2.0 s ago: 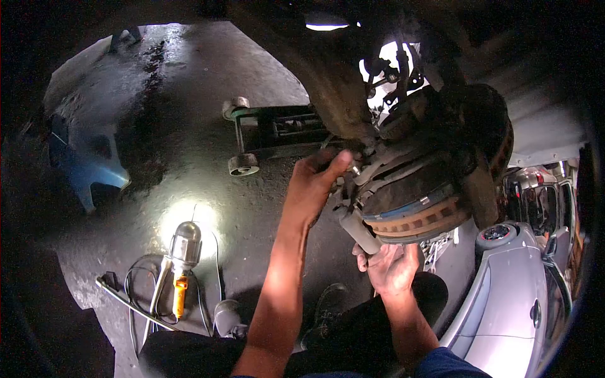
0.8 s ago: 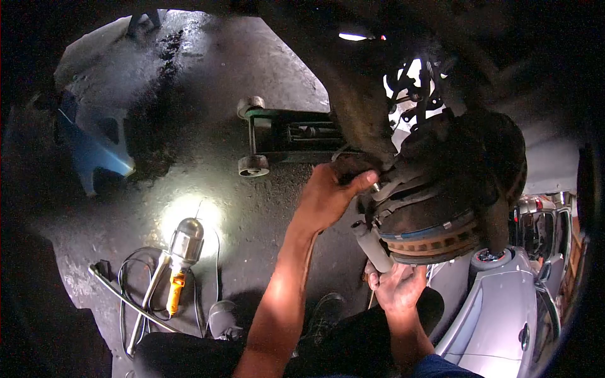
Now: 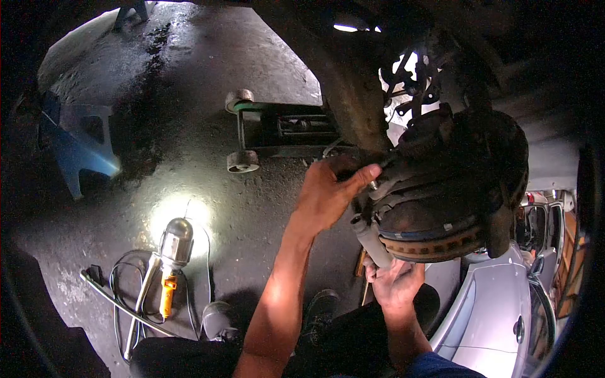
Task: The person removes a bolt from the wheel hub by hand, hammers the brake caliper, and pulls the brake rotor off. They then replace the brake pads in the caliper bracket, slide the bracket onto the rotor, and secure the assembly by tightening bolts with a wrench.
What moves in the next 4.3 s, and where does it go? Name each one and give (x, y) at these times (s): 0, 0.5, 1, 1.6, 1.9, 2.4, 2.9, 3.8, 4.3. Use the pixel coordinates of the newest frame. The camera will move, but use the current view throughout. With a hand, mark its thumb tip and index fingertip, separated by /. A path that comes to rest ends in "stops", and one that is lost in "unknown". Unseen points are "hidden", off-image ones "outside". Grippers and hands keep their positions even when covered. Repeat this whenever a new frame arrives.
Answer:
left hand: (378, 169)/(364, 174) (373, 178)/(372, 170) (372, 177)/(372, 171) (380, 179)/(370, 171) (374, 179)/(363, 174) (381, 177)/(369, 176) (383, 174)/(368, 172) (376, 182)/(374, 173) (382, 187)/(377, 180)
right hand: (423, 248)/(393, 236) (432, 249)/(382, 233) (427, 247)/(383, 230) (424, 244)/(388, 231) (437, 249)/(388, 227) stops

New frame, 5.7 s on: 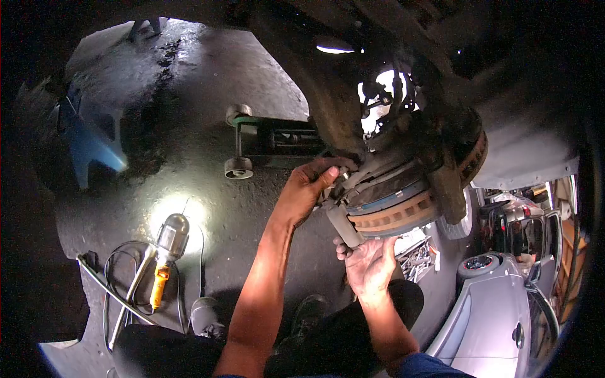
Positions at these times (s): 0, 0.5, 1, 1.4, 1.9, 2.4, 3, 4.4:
brake caliper bracket with pads: (395, 208) (395, 209) (395, 209) (393, 208) (392, 208) (392, 207) (391, 206) (384, 198)
left hand: (341, 169)/(346, 167) (341, 162)/(338, 166) (342, 167)/(345, 168) (346, 170)/(345, 167) (351, 169)/(347, 171) (348, 170)/(342, 171) (351, 171)/(345, 174) (226, 336)/(197, 320)
right hand: (405, 233)/(357, 215) (407, 232)/(357, 215) (408, 233)/(359, 215) (407, 232)/(359, 214) (408, 232)/(356, 217) (409, 231)/(358, 215) (406, 231)/(361, 215) (404, 230)/(374, 209)

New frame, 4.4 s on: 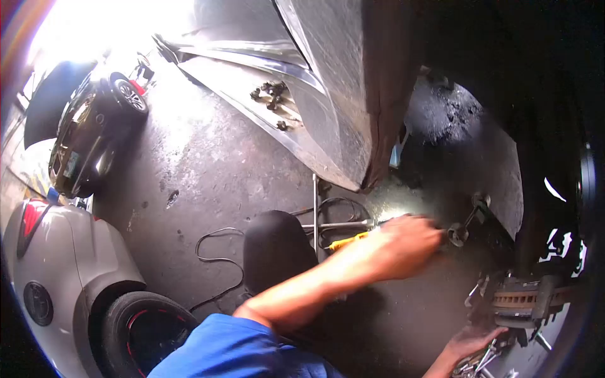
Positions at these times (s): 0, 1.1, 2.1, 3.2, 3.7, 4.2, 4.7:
brake caliper bracket with pads: (515, 302) (511, 302) (522, 308) (528, 295) stops
steel caliper bolt: hidden hidden (548, 258) (557, 250) (559, 256) (558, 263) (558, 262)
left hand: (431, 257)/(423, 245) (287, 215)/(279, 185) (542, 255)/(541, 252) (560, 233)/(555, 244) (563, 238)/(557, 250) (562, 250)/(557, 255) (563, 250)/(558, 251)
right hand: (507, 329)/(504, 310) (504, 332)/(494, 306) (509, 329)/(502, 324) (536, 310)/(550, 318) (533, 314)/(548, 324) (533, 309)/(550, 313) (537, 308)/(551, 311)

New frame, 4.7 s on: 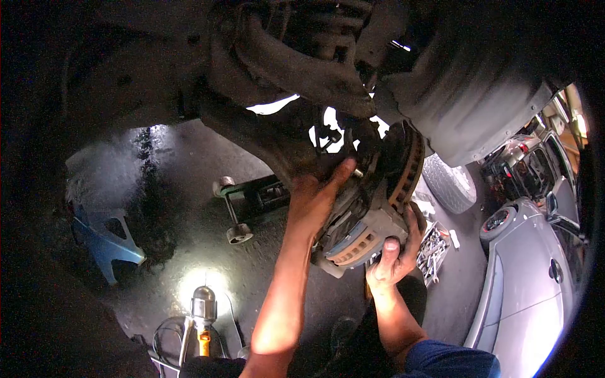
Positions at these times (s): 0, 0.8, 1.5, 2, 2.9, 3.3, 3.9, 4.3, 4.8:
right hand: (392, 242)/(406, 207) (390, 255)/(404, 214) (392, 246)/(410, 208) (391, 250)/(406, 211) (390, 249)/(401, 213) (390, 251)/(401, 214) (390, 249)/(405, 213) (392, 248)/(403, 211) (388, 246)/(402, 212)

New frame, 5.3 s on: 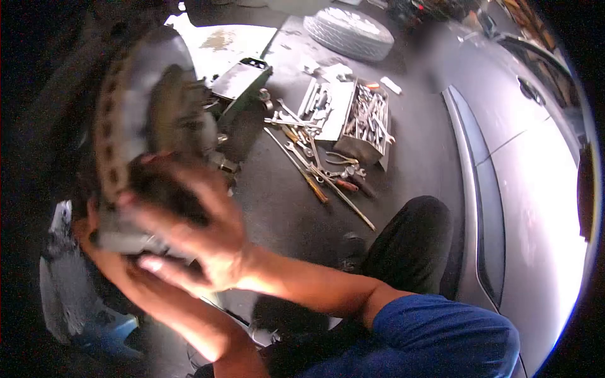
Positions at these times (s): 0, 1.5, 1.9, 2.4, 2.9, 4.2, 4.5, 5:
brake caliper bracket with pads: (142, 232) (117, 286) (138, 286) stops
left hand: (94, 197)/(104, 184) (58, 223)/(76, 220) (77, 230)/(80, 220) (55, 245)/(63, 242) (60, 245)/(69, 243) (89, 267)/(87, 266) (91, 272)/(89, 269) (92, 285)/(90, 278)
right hand: (150, 261)/(134, 203) (226, 212)/(192, 137) (286, 234)/(257, 184) (363, 122)/(362, 120) (342, 155)/(344, 155) (358, 168)/(356, 169) (359, 169)/(357, 170) (372, 128)/(372, 126)

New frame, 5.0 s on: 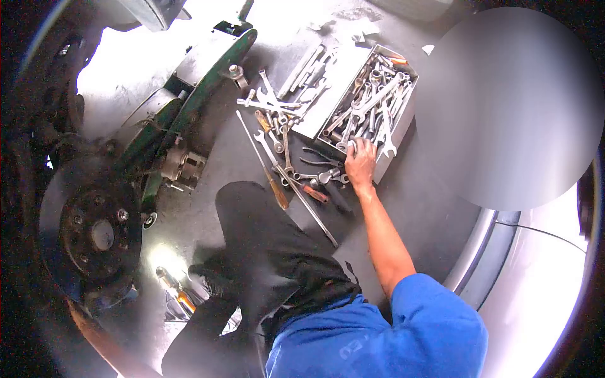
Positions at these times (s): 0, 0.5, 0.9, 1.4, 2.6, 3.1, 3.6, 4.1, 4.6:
steel ring wrench: (286, 149) (286, 149) (286, 158) (281, 159) (72, 203) (53, 241) (46, 237) hidden hidden
left hand: (86, 306)/(85, 296) (82, 309)/(82, 299) (72, 301)/(75, 290) (62, 287)/(74, 276) (85, 320)/(85, 306) (65, 298)/(66, 281) (68, 288)/(69, 274) (75, 273)/(70, 260) (72, 280)/(69, 266)
right hand: (352, 144)/(355, 138) (350, 147)/(355, 140) (305, 178)/(301, 167) (296, 184)/(285, 174) (71, 261)/(61, 233) (36, 277)/(39, 273) (37, 282)/(28, 267) (90, 334)/(78, 318) (82, 330)/(69, 314)

